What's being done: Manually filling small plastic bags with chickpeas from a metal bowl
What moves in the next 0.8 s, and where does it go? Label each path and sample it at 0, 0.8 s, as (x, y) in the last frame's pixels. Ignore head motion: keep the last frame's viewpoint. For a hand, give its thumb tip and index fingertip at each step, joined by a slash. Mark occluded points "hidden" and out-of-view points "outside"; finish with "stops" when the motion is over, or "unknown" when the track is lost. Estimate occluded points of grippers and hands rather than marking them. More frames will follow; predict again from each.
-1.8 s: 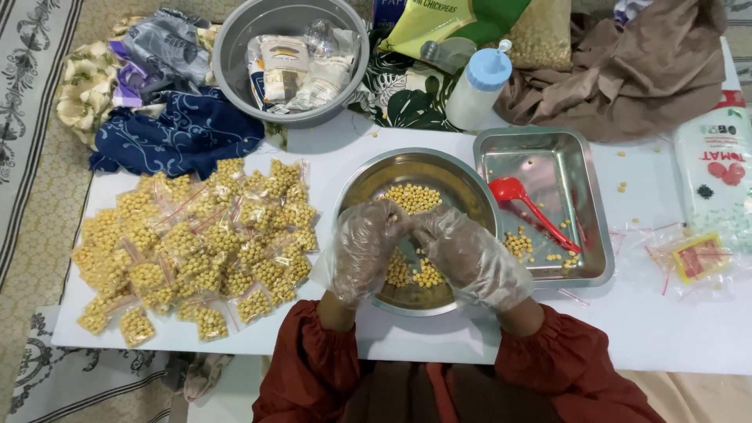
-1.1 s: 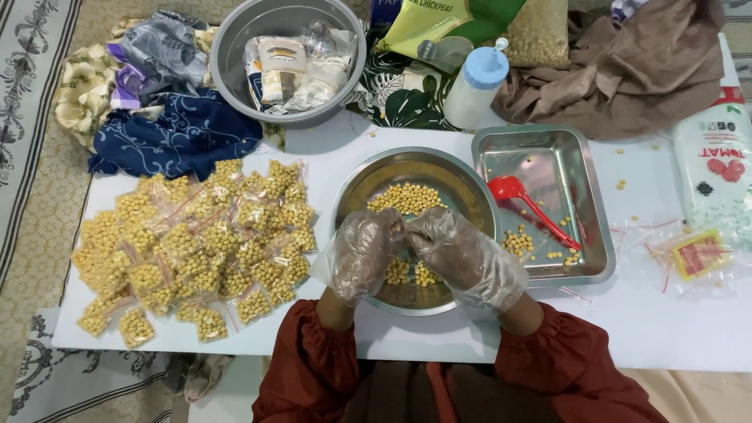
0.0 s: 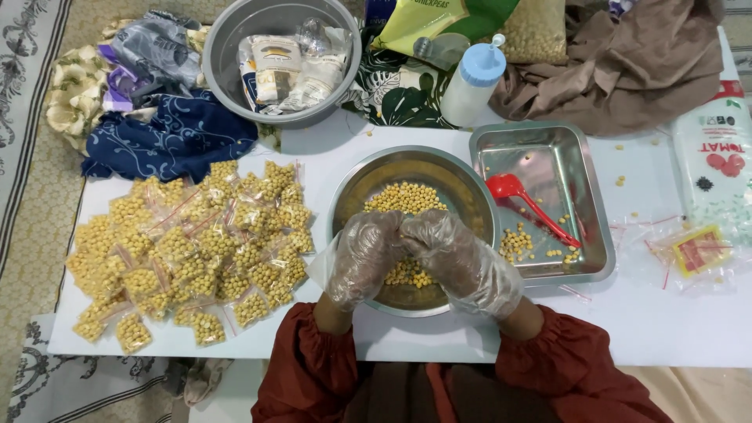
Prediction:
left hand: (405, 234)/(409, 231) (415, 223)/(413, 226)
right hand: (441, 246)/(437, 247) (400, 243)/(391, 223)

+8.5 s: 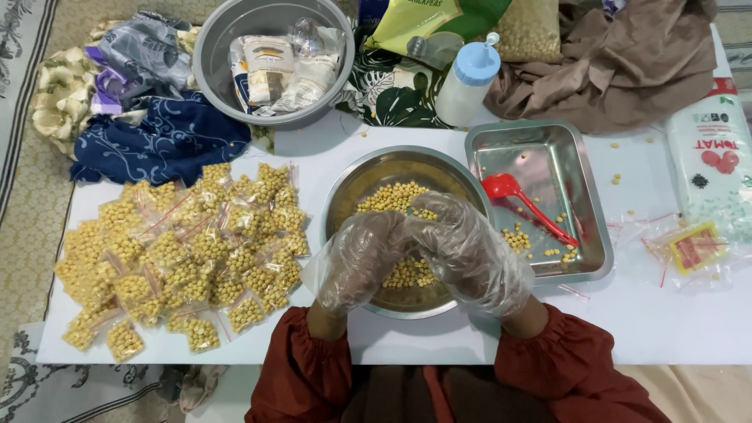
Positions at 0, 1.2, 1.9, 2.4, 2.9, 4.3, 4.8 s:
small clear zip bag: (405, 230) (406, 241) stops
left hand: (370, 231)/(392, 237) (421, 228)/(405, 238) (425, 228)/(411, 240) (419, 231)/(404, 242) (418, 231)/(402, 244) (375, 232)/(388, 249) (380, 241)/(384, 250)
right hand: (461, 245)/(459, 237) (454, 270)/(448, 248) (449, 252)/(430, 246) (456, 230)/(439, 227) (441, 269)/(446, 260) (455, 243)/(447, 242) (462, 240)/(450, 235)

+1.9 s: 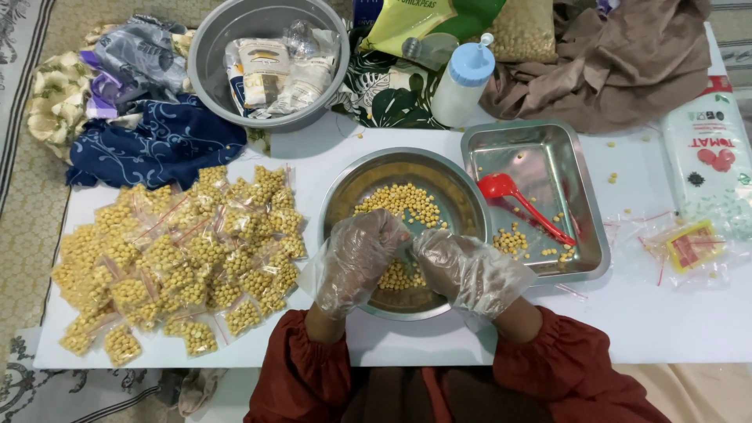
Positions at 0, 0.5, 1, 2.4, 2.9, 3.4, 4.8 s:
left hand: (419, 229)/(406, 241) (414, 231)/(399, 242) (413, 232)/(397, 245) (371, 233)/(384, 249) (377, 241)/(380, 251) (364, 226)/(406, 242) (414, 238)/(407, 244)
right hand: (447, 251)/(427, 246) (453, 230)/(436, 227) (438, 268)/(444, 260) (452, 243)/(444, 241) (459, 239)/(446, 234) (416, 241)/(418, 222) (413, 246)/(415, 232)

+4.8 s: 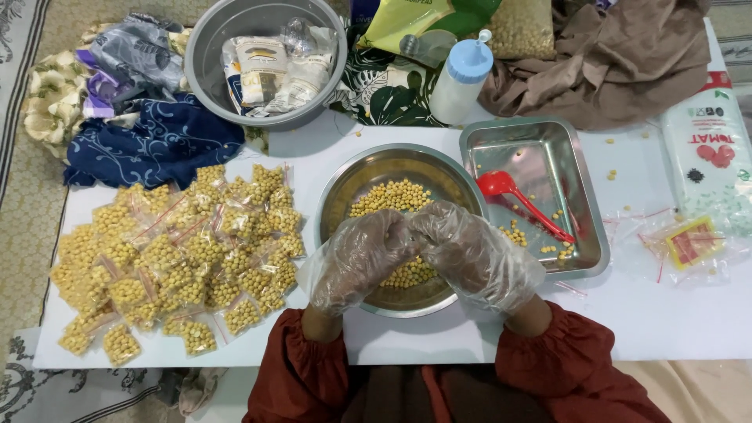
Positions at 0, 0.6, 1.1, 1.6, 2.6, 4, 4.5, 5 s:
small clear zip bag: (410, 236) (402, 237) (399, 236) (391, 231) hidden (399, 235) hidden hidden
left hand: (414, 234)/(406, 240) (372, 246)/(387, 236) (402, 238)/(397, 245) (407, 247)/(399, 246) (402, 238)/(417, 247) (363, 227)/(394, 234) (366, 227)/(390, 245) (380, 241)/(396, 240)
right hand: (413, 242)/(415, 228) (410, 243)/(407, 227) (409, 244)/(404, 226) (410, 246)/(400, 228) (416, 248)/(393, 228) (448, 255)/(446, 241) (463, 256)/(455, 239) (443, 248)/(436, 235)

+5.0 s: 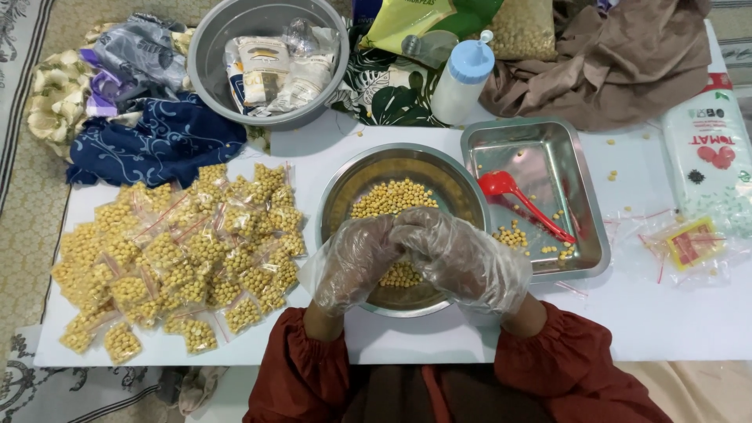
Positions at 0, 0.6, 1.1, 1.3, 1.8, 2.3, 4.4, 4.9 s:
small clear zip bag: hidden (403, 242) (397, 240) (404, 241) (402, 243) (405, 242) (391, 240) (385, 212)
left hand: (376, 243)/(392, 242) (421, 231)/(404, 246) (373, 248)/(387, 247) (413, 225)/(394, 239) (414, 223)/(395, 244) (418, 230)/(399, 243) (363, 259)/(377, 246) (408, 217)/(386, 213)
right hand: (441, 250)/(434, 236) (413, 237)/(415, 237) (403, 235)/(406, 234) (406, 233)/(409, 232) (409, 231)/(410, 230) (418, 234)/(410, 225) (420, 247)/(411, 244) (424, 237)/(419, 237)

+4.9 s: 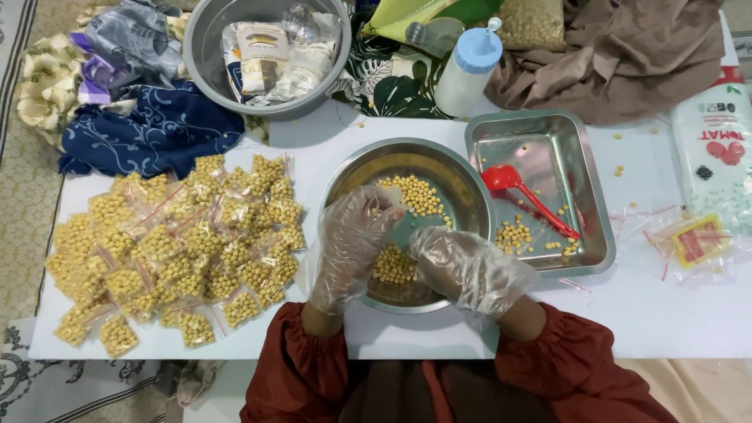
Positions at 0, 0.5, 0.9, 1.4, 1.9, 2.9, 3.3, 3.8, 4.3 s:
small clear zip bag: (389, 204) (404, 225) (398, 228) (397, 217) (400, 229) (402, 226) (399, 223) (406, 225) (401, 221)
left hand: (413, 210)/(389, 205) (413, 227)/(398, 232) (421, 219)/(413, 228) (413, 212)/(392, 222) (412, 225)/(403, 227) (394, 243)/(399, 241) (408, 212)/(396, 222) (417, 225)/(403, 231) (401, 232)/(396, 224)
right hand: (428, 230)/(422, 230) (463, 245)/(461, 248) (410, 253)/(406, 226) (412, 250)/(408, 235) (423, 252)/(422, 246) (476, 239)/(478, 230) (458, 227)/(457, 216) (433, 223)/(429, 207) (450, 250)/(449, 243)

